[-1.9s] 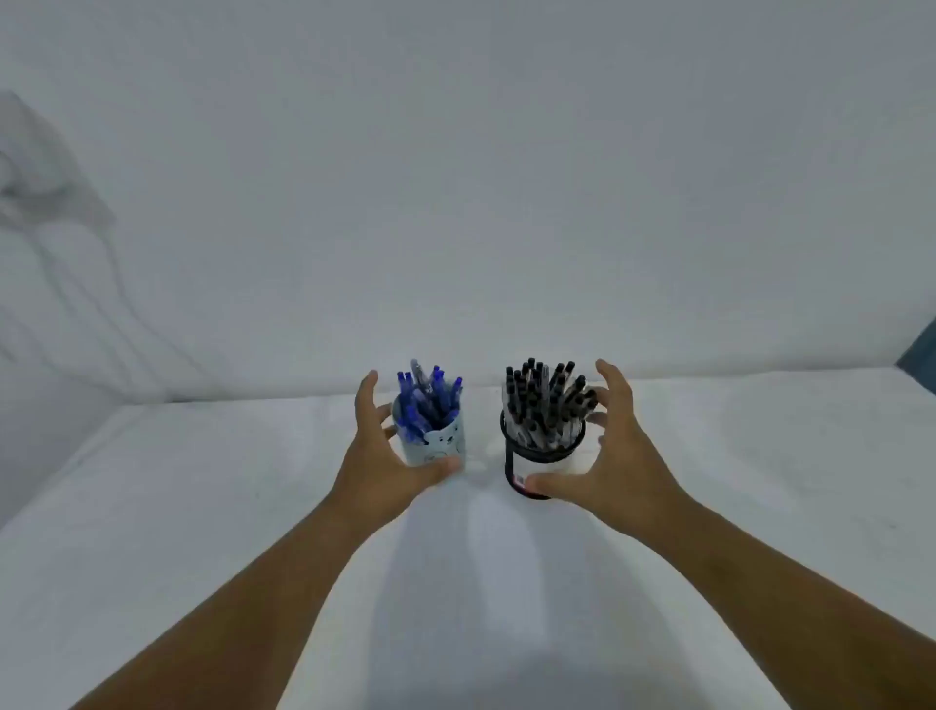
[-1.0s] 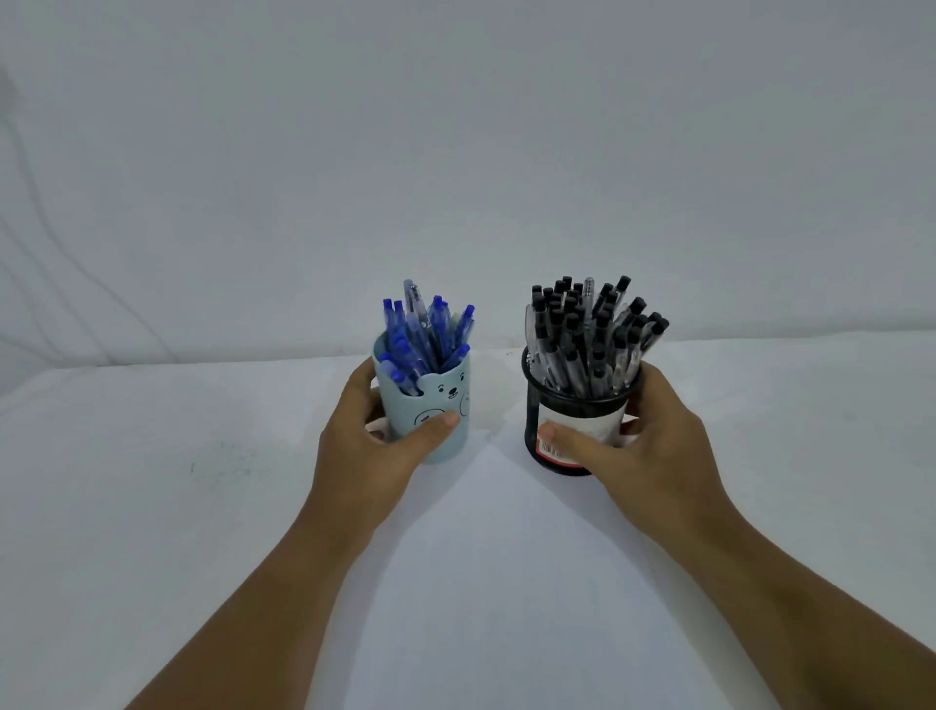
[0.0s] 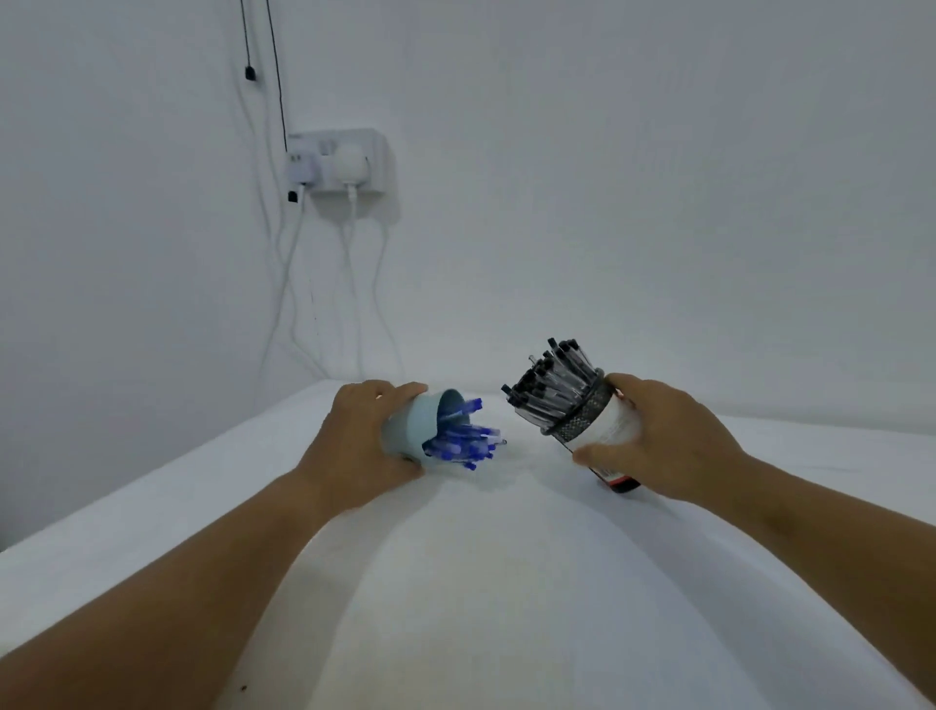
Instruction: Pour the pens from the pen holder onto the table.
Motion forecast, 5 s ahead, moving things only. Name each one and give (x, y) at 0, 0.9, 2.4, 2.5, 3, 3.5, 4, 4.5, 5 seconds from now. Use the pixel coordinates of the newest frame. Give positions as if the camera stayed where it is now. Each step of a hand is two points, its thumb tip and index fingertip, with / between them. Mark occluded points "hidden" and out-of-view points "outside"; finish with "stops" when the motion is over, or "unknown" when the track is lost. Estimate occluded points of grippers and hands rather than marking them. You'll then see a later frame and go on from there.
light blue bear pen holder: (415, 425) (296, 414) (480, 375) (486, 386) stops
black mesh pen holder: (603, 432) (572, 430) (629, 438) (636, 436) (619, 435) (610, 437) (622, 442) (621, 444) (633, 440)
bunch of blue pens: (462, 436) (540, 476) stops
bunch of black pens: (553, 386) (521, 409) (564, 435) (571, 434) (552, 436) (563, 436) (567, 439) (564, 441) (570, 436)
left hand: (425, 468)/(430, 398) (278, 454)/(290, 385) (500, 383)/(460, 353) (506, 393)/(466, 365) (497, 350)/(453, 311) (584, 493)/(582, 417) (564, 473)/(563, 428) (582, 489)/(579, 437) (570, 476)/(575, 429)
right hand: (578, 458)/(593, 408) (555, 466)/(571, 412) (623, 473)/(608, 392) (632, 474)/(616, 394) (614, 475)/(600, 397) (619, 479)/(604, 402) (615, 476)/(601, 392) (614, 477)/(599, 395) (633, 475)/(608, 391)

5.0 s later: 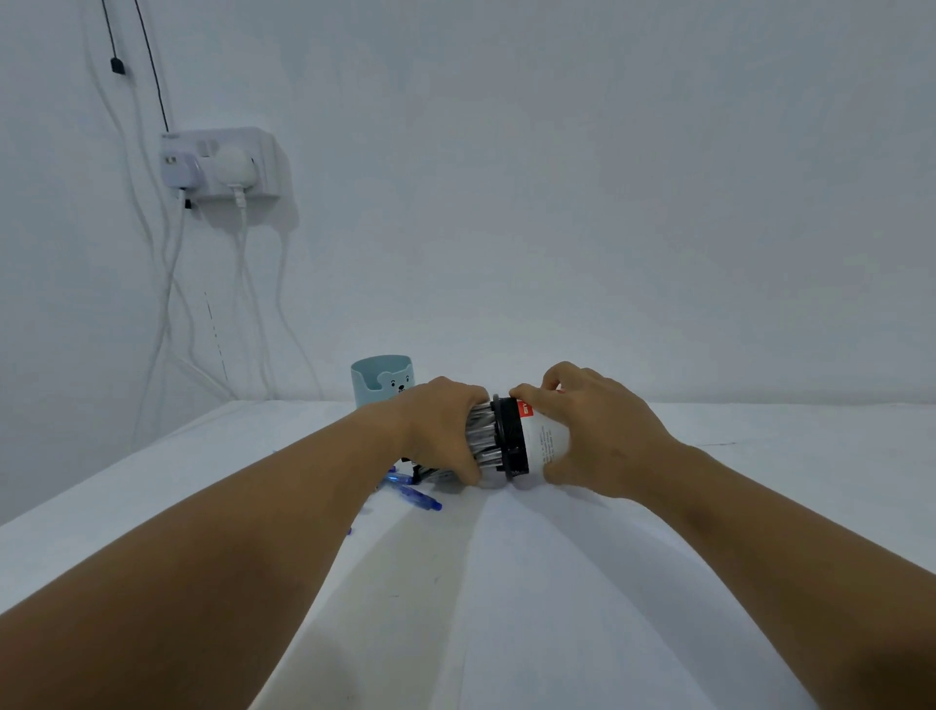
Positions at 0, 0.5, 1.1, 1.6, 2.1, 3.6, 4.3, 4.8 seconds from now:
black mesh pen holder: (532, 436) (609, 399) (702, 418) (716, 419) stops
bunch of black pens: (478, 438) (479, 445) (475, 451) (473, 456) (461, 459) (450, 475) (444, 476) (414, 480)
left hand: (477, 478)/(483, 430) (451, 485)/(472, 445) (494, 499)/(493, 422) (492, 503)/(490, 435) (463, 494)/(471, 441) (457, 536)/(457, 409) (450, 531)/(451, 400) (398, 395)/(385, 358)
right hand: (537, 471)/(510, 389) (594, 436)/(611, 378) (683, 428)/(701, 398) (558, 434)/(557, 392) (575, 490)/(576, 456) (471, 475)/(477, 415) (475, 495)/(465, 440) (442, 572)/(429, 520)

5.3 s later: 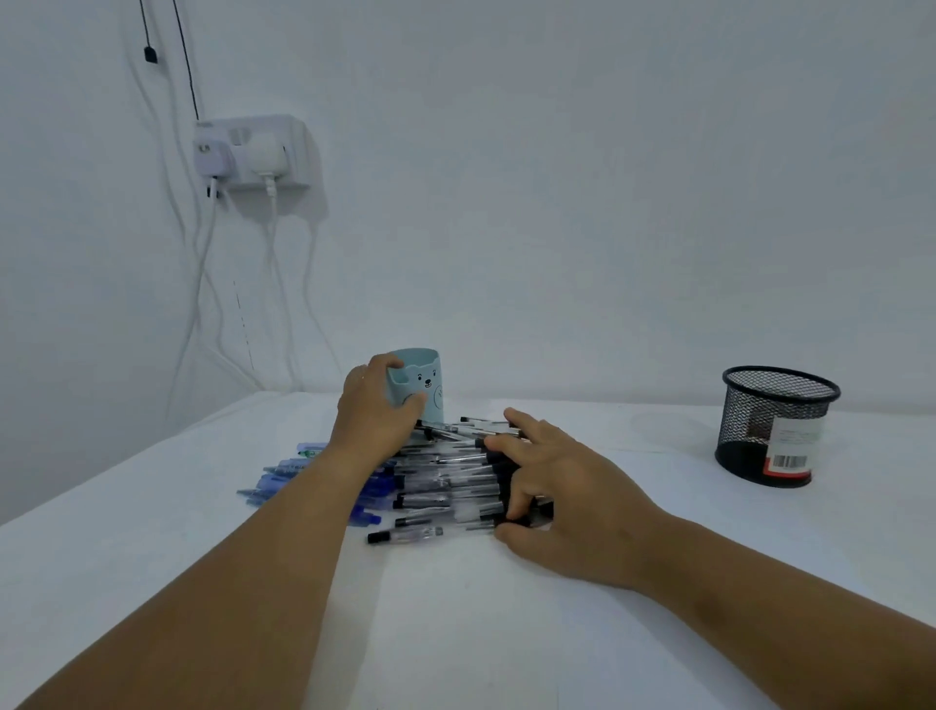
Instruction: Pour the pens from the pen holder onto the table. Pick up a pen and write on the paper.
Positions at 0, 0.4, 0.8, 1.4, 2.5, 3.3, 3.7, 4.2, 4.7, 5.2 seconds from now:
light blue bear pen holder: (418, 388) (421, 364) (594, 357) (752, 404) stops
black mesh pen holder: (774, 426) (774, 426) (774, 426) (851, 412) stops
bunch of black pens: (450, 476) (487, 475) stops
clear pen with black grip: (453, 528) (459, 566) (459, 566) (459, 566) (459, 566) (503, 530) (677, 385) (814, 404) (704, 482) (715, 424)
left hand: (418, 393)/(401, 362) (424, 363)/(402, 344) (583, 354)/(561, 333) (744, 397)/(723, 375) (608, 399)/(601, 367) (470, 531)/(476, 477) (560, 473)/(560, 454) (627, 536)/(617, 514) (574, 505)/(582, 509) (601, 514)/(593, 509)
right hand: (500, 530)/(519, 532) (523, 445)/(533, 446) (748, 389)/(756, 349) (840, 418)/(867, 382) (772, 410)/(774, 378) (562, 529)/(556, 525) (701, 460)/(698, 459) (776, 448)/(745, 441) (693, 535)/(726, 532) (703, 427)/(690, 476)

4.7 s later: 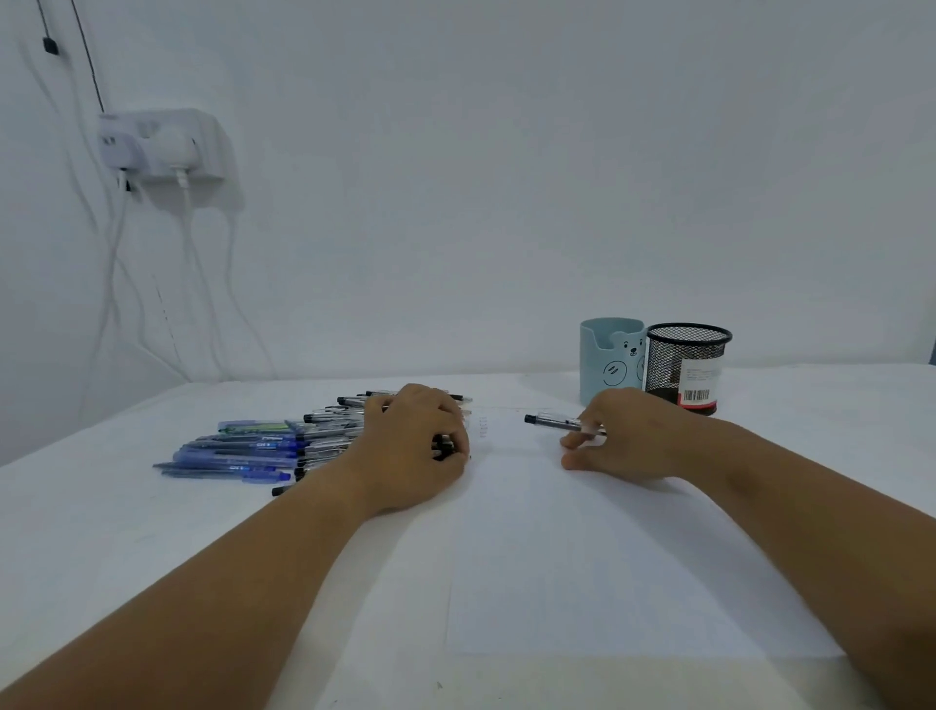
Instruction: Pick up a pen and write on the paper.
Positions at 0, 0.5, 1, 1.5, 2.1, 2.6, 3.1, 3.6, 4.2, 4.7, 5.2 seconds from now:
clear pen with black grip: (578, 427) (575, 376) (548, 345) (532, 363) (515, 380) (511, 382) (509, 382) (510, 381) (510, 381) (510, 381) (534, 359)
left hand: (459, 450)/(465, 452) (481, 455)/(476, 452) (467, 463)/(475, 435) (460, 459)/(467, 442) (458, 462)/(472, 439) (458, 463)/(470, 438) (458, 462)/(469, 440) (460, 462)/(471, 442) (457, 462)/(470, 443) (458, 461)/(470, 442) (466, 456)/(463, 448)
right hand: (557, 466)/(579, 460) (552, 371)/(548, 414) (531, 289)/(559, 360) (546, 319)/(485, 373) (457, 408)/(492, 413) (476, 416)/(494, 415) (475, 417)/(494, 416) (479, 415)/(499, 411) (481, 415)/(501, 411) (481, 414)/(503, 409) (478, 346)/(502, 379)

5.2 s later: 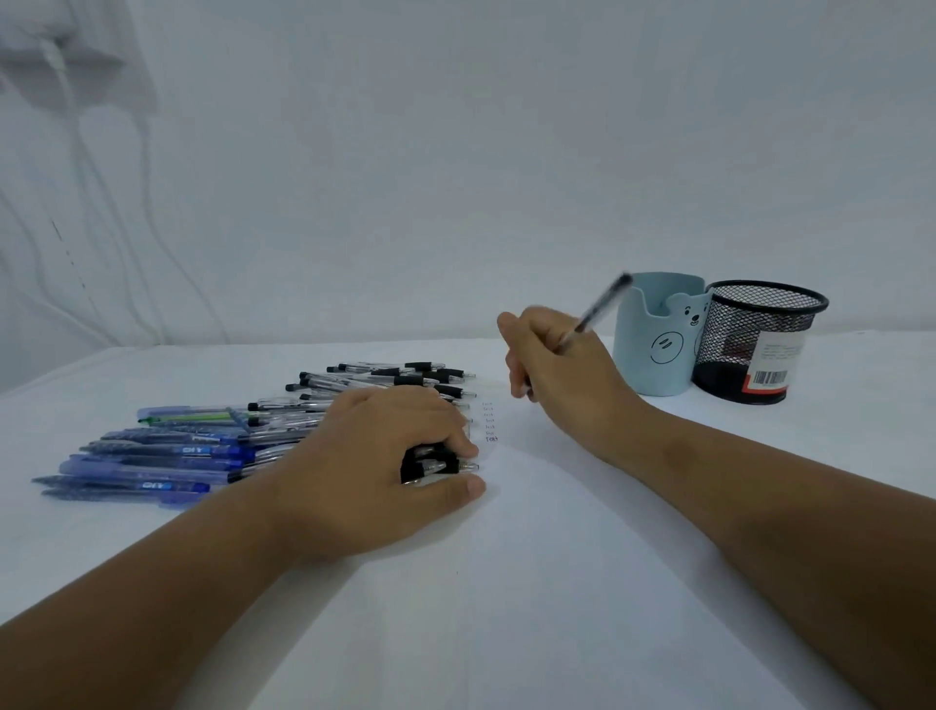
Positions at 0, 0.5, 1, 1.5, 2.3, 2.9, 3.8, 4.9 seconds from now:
clear pen with black grip: (576, 332) (547, 309) (708, 426) (832, 432) (864, 436) stops
blue ballpoint pen: hidden hidden hidden hidden hidden hidden (327, 325) (492, 354)
left hand: (482, 474)/(474, 455) (486, 479)/(465, 463) (604, 463)/(581, 453) (630, 533)/(628, 486) (414, 374)/(428, 377) (184, 469)/(215, 441) (325, 330)/(337, 324) (457, 374)/(436, 365)
right hand: (493, 311)/(522, 354) (544, 301)/(535, 329) (687, 433)/(672, 423) (845, 421)/(796, 423) (553, 458)/(535, 461) (396, 506)/(410, 513) (346, 507)/(391, 488) (531, 348)/(547, 294)

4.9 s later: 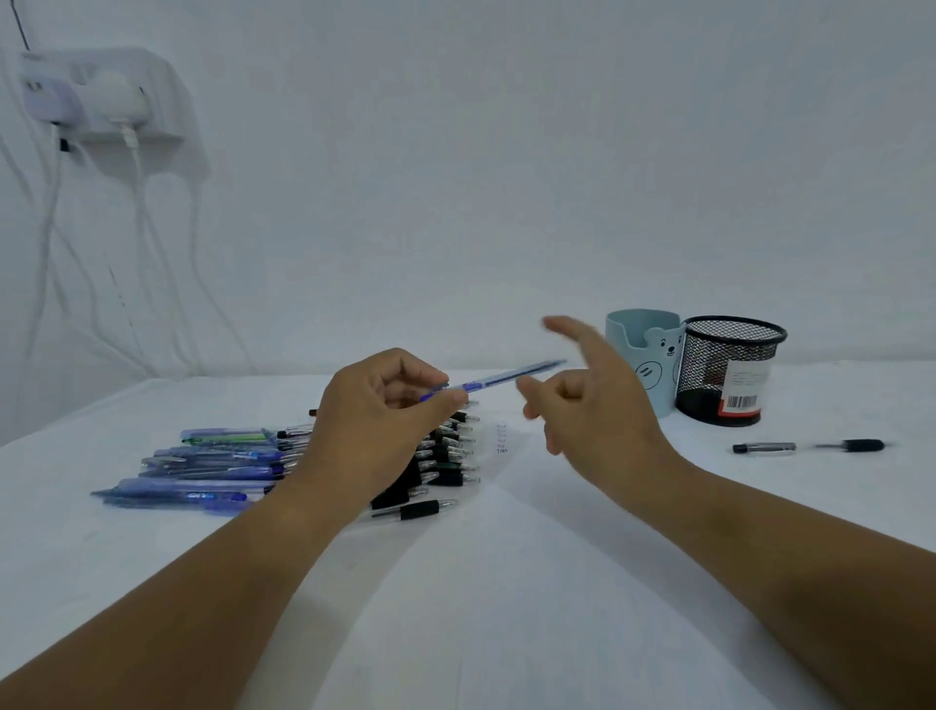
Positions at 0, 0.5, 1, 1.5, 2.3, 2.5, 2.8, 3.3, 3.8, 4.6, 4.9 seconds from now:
blue ballpoint pen: (490, 381) (500, 397) (572, 345) (557, 385) (546, 389) (545, 387) (546, 386) (547, 388) (549, 388) (522, 358) (520, 368)
left hand: (461, 397)/(443, 390) (472, 403)/(476, 404) (500, 505)/(498, 476) (502, 506)/(499, 470) (506, 510)/(497, 474) (507, 513)/(503, 473) (502, 510)/(506, 468) (503, 507)/(495, 480) (499, 505)/(492, 481) (501, 499)/(491, 476) (502, 498)/(491, 477)
right hand: (524, 376)/(537, 330) (521, 386)/(520, 403) (518, 360)/(553, 357) (482, 393)/(515, 419) (498, 431)/(523, 432) (499, 431)/(522, 430) (500, 429)/(525, 429) (503, 431)/(533, 427) (503, 431)/(533, 427) (525, 355)/(511, 370) (517, 369)/(507, 369)

